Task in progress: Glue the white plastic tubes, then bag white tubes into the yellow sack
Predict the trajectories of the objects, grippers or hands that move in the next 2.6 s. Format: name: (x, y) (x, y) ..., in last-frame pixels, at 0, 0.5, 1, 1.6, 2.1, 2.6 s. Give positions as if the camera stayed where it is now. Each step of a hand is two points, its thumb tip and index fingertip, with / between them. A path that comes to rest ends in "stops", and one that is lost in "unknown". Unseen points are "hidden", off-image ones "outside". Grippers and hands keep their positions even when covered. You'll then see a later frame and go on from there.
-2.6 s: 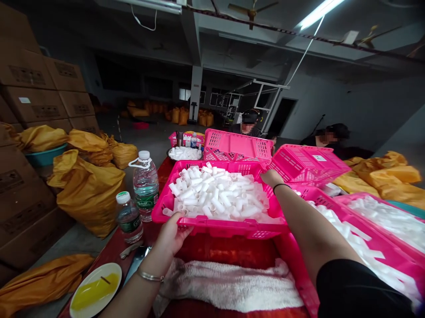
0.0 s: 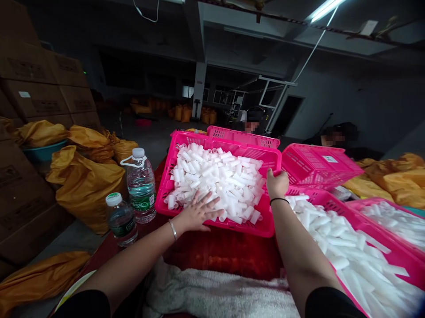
pile of short white plastic tubes: (216, 181) (209, 188) (209, 203) (205, 225) stops
left hand: (211, 232)/(224, 211) (221, 232)/(240, 226) (225, 236)/(234, 238) (181, 263)/(193, 248) outside (173, 284)/(181, 265)

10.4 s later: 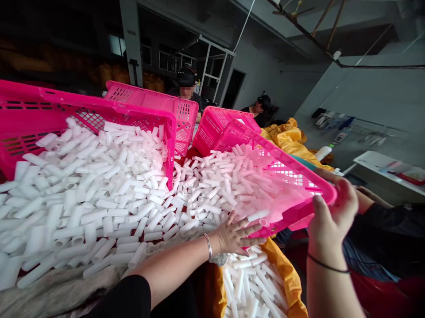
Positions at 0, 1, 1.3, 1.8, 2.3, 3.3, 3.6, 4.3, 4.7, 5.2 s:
left hand: (249, 257)/(262, 240) (216, 235)/(217, 205) (201, 231)/(202, 204) (184, 208)/(184, 196) (174, 202)/(177, 199) (224, 256)/(232, 249) (225, 253)/(232, 248) (223, 247)/(220, 233) (206, 197)/(203, 192) (219, 253)/(219, 238)
right hand: (312, 197)/(342, 185) (221, 224)/(225, 210) (211, 228)/(221, 212) (200, 207)/(204, 192) (233, 253)/(234, 239) (232, 290)/(229, 278) (226, 278)/(221, 274) (245, 249)/(235, 240) (238, 240)/(232, 233) (226, 244)/(223, 228)

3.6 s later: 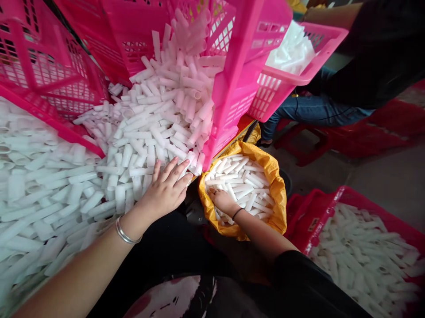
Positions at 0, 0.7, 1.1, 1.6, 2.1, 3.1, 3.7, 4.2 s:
off-white towel: outside outside outside outside outside (46, 292) (108, 247) (80, 268)
left hand: (185, 185)/(192, 177) (183, 180)/(175, 169) (129, 143)/(118, 139) (186, 186)/(180, 174) (180, 190)/(184, 189) (200, 186)/(203, 175) (142, 130)/(138, 119) (182, 193)/(186, 181)
right hand: (214, 195)/(209, 194) (200, 171)/(190, 168) (194, 167)/(189, 162) (190, 175)/(179, 163) (163, 154)/(164, 135) (183, 176)/(171, 169) (203, 189)/(195, 183) (202, 179)/(194, 172)

